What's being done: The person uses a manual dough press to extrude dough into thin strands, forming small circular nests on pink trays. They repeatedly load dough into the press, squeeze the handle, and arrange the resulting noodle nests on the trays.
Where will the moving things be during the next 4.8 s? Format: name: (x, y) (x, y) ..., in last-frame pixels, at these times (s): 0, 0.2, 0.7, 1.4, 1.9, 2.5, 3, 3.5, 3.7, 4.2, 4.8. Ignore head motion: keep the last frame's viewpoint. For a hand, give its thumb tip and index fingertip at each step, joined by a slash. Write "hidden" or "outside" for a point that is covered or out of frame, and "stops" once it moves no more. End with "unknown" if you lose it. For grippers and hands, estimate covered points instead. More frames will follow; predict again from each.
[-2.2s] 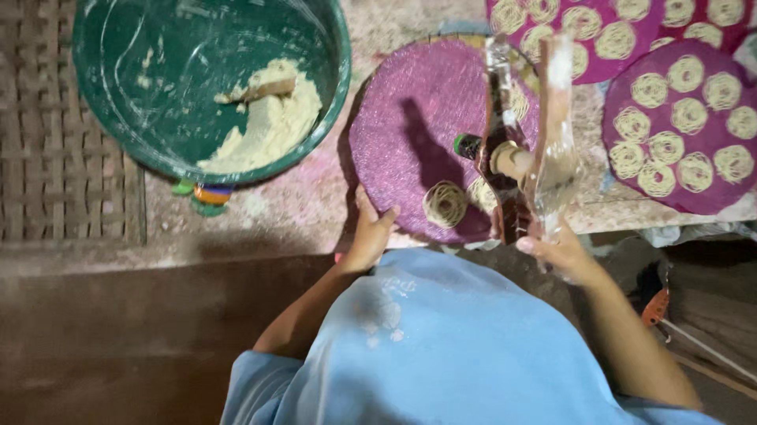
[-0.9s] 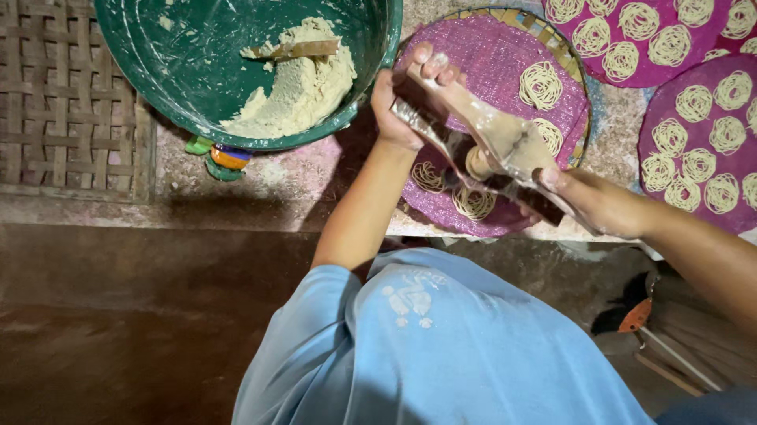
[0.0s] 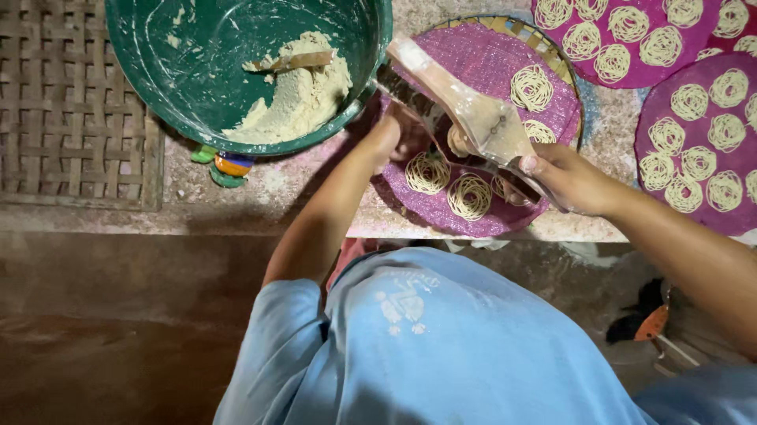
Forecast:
wooden dough press: (475, 128) (479, 114) (543, 116) (567, 126) (543, 142) (530, 106) (537, 94) (541, 96) (567, 97) (529, 124) (468, 144)
pink round sheet with pale noodle nests: (479, 130) (479, 130) (479, 130) (474, 130) (475, 133) (475, 133) (475, 133) (475, 133) (484, 131) (490, 140) (496, 137)
round woven bamboo tray: (483, 118) (483, 118) (483, 118) (476, 122) (484, 119) (484, 119) (484, 119) (484, 119) (489, 121) (495, 122) (497, 121)
left hand: (401, 95)/(426, 119) (403, 128)/(411, 116) (428, 147)/(429, 143) (409, 153)/(409, 146) (456, 44)/(497, 52) (450, 23)/(472, 30) (456, 9)/(488, 16) (458, 116)/(458, 103) (396, 110)/(412, 66) (410, 172)/(384, 130) (354, 63)/(387, 88)
right hand: (527, 161)/(509, 183) (522, 152)/(503, 164) (597, 167)/(545, 171) (620, 188)/(561, 182) (590, 171)/(555, 204) (570, 142)/(560, 177) (576, 132)/(566, 163) (575, 134)/(555, 149) (610, 144)/(571, 162) (582, 158)/(566, 188) (511, 171)/(512, 195)

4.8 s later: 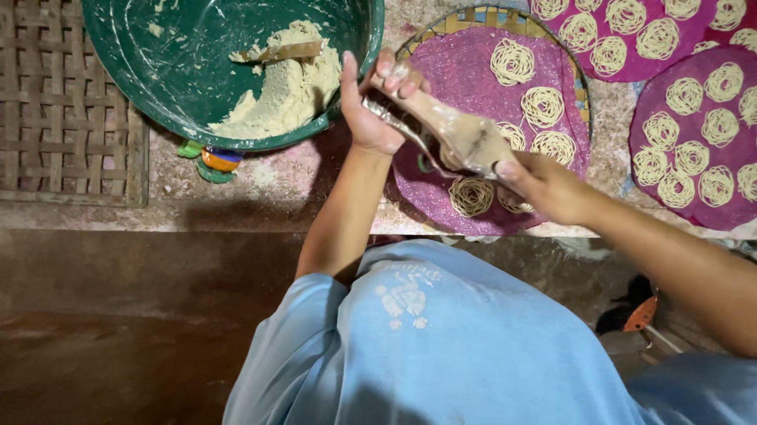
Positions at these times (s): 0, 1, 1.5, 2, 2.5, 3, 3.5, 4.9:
wooden dough press: (461, 139) (465, 117) (482, 100) (504, 111) (499, 84) (505, 72) (510, 56) (241, 134)
left hand: (343, 56)/(378, 81) (384, 57)/(426, 71) (403, 127)/(402, 96) (399, 24)/(430, 47) (402, 8)/(428, 34) outside/(434, 14) (453, 48)/(455, 56) (162, 145)/(190, 152)
right hand: (504, 167)/(506, 190) (511, 144)/(503, 138) (519, 136)/(509, 144) (547, 130)/(539, 166) (544, 101)/(544, 116) (549, 92)/(553, 103) (549, 89)/(543, 99) (362, 69)/(368, 67)

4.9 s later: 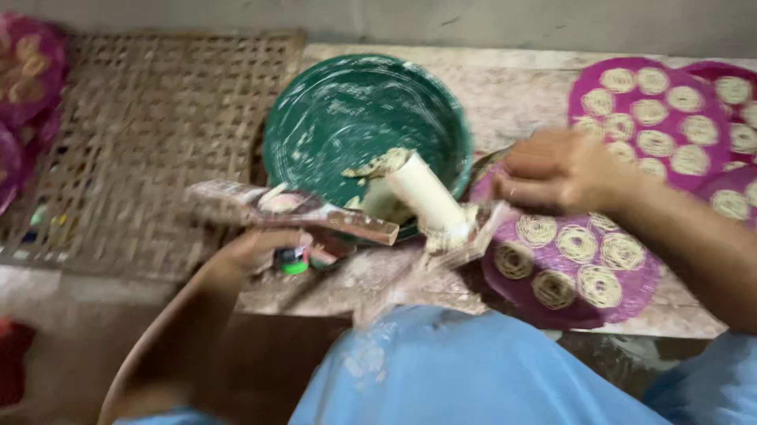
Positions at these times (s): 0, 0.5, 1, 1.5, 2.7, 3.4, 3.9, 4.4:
wooden dough press: (367, 230) (307, 165) (320, 177) (325, 178) (314, 165) (322, 165) (341, 163) (323, 134)
wooden spatula: (373, 169) (383, 156) (388, 140) (387, 205) (364, 163) (362, 167) (345, 171) (361, 152)
left hand: (311, 237)/(324, 243) (325, 191)/(321, 179) (341, 183)/(326, 165) (346, 183)/(324, 160) (334, 171)/(332, 149) (337, 181)/(319, 142) (345, 166)/(344, 138) (331, 155)/(314, 116)
right hand: (493, 186)/(499, 185) (405, 195)/(401, 159) (392, 159)/(405, 155) (404, 218)/(404, 207) (412, 160)/(408, 150) (420, 142)/(417, 147) (389, 174)/(373, 162) (382, 173)/(375, 153)

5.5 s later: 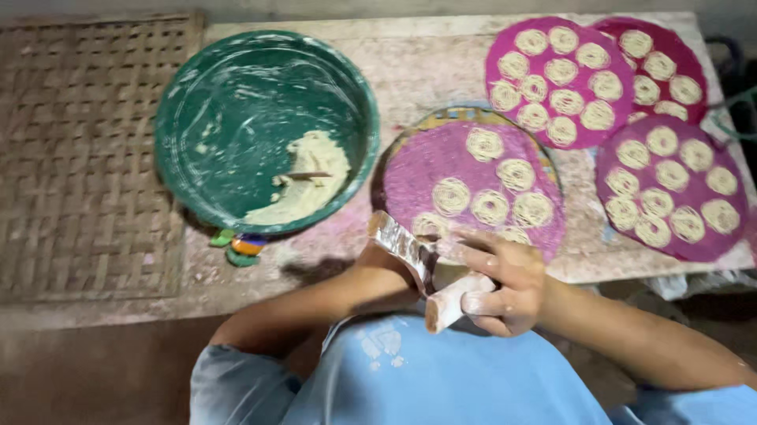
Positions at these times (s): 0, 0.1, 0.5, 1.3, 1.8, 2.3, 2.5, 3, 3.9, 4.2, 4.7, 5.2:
wooden dough press: (432, 272) (446, 260) (508, 226) (516, 216) (485, 212) (472, 201) (462, 204) (467, 194) (480, 162) (465, 157) (470, 150) (461, 141)
left hand: (440, 288)/(438, 251) (458, 287)/(456, 250) (463, 249)/(487, 205) (408, 207)/(382, 178) (398, 155)/(414, 145) (387, 145)/(403, 144) (376, 147)/(391, 146) (399, 146)/(424, 149) (391, 99)/(415, 107) (386, 108)/(403, 116) (386, 101)/(404, 109) (411, 134)/(431, 149)
right hand: (465, 302)/(474, 294) (469, 294)/(473, 269) (539, 305)/(516, 236) (562, 262)/(512, 252) (534, 229)/(531, 257) (515, 221)/(520, 241) (502, 227)/(501, 262) (514, 216)/(504, 231) (521, 171)/(516, 211) (504, 170)/(507, 206) (507, 157)/(518, 192) (501, 154)/(500, 176)

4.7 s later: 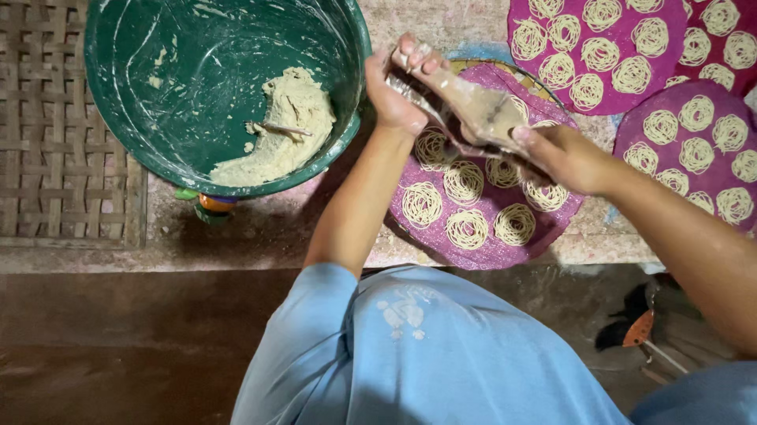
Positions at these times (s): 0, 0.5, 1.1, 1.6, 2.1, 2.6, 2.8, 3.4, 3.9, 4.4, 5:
wooden dough press: (477, 116) (468, 102) (566, 120) (582, 143) (636, 184) (518, 150) (498, 147) (480, 115) (483, 107) (490, 98) (449, 171)
small pale noodle nest: (421, 203) (421, 203) (421, 203) (441, 170) (420, 157) hidden hidden hidden hidden hidden hidden
left hand: (381, 43)/(403, 56) (411, 82)/(433, 102) (387, 156)/(379, 113) (428, 188)/(435, 145) (420, 157)/(426, 145) (406, 77)/(463, 58) (402, 50)/(432, 74) (387, 32)/(411, 57) (390, 29)/(420, 44) (424, 116)/(420, 104) (345, 100)/(377, 125)
right hand: (519, 129)/(524, 168) (513, 123)/(506, 147) (603, 156)/(558, 154) (626, 190)/(575, 173) (665, 234)/(597, 197) (559, 181)/(531, 202) (535, 164)/(523, 202) (517, 134)/(520, 165) (527, 127)/(526, 152) (524, 128)/(525, 154) (493, 182)/(495, 190)

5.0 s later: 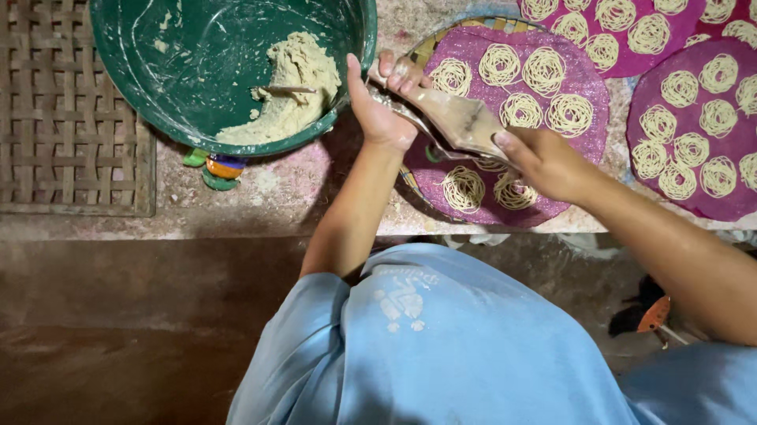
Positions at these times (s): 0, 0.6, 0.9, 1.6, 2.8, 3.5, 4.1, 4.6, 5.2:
wooden dough press: (455, 124) (443, 126) (459, 106) (492, 50) outside hidden hidden hidden hidden
left hand: (349, 54)/(381, 79) (343, 57)/(373, 82) (366, 39)/(389, 56) (359, 168)/(362, 138) (273, 214)/(266, 213) (133, 227)/(126, 216) outside outside (2, 84)/outside
right hand: (502, 140)/(504, 152) (489, 139)/(490, 150) (505, 120)/(510, 138) (531, 91)/(514, 110) (427, 30)/(434, 4) (370, 260)/(371, 253) (101, 176)/(98, 168) (119, 180)/(115, 169) (75, 86)/(69, 70)

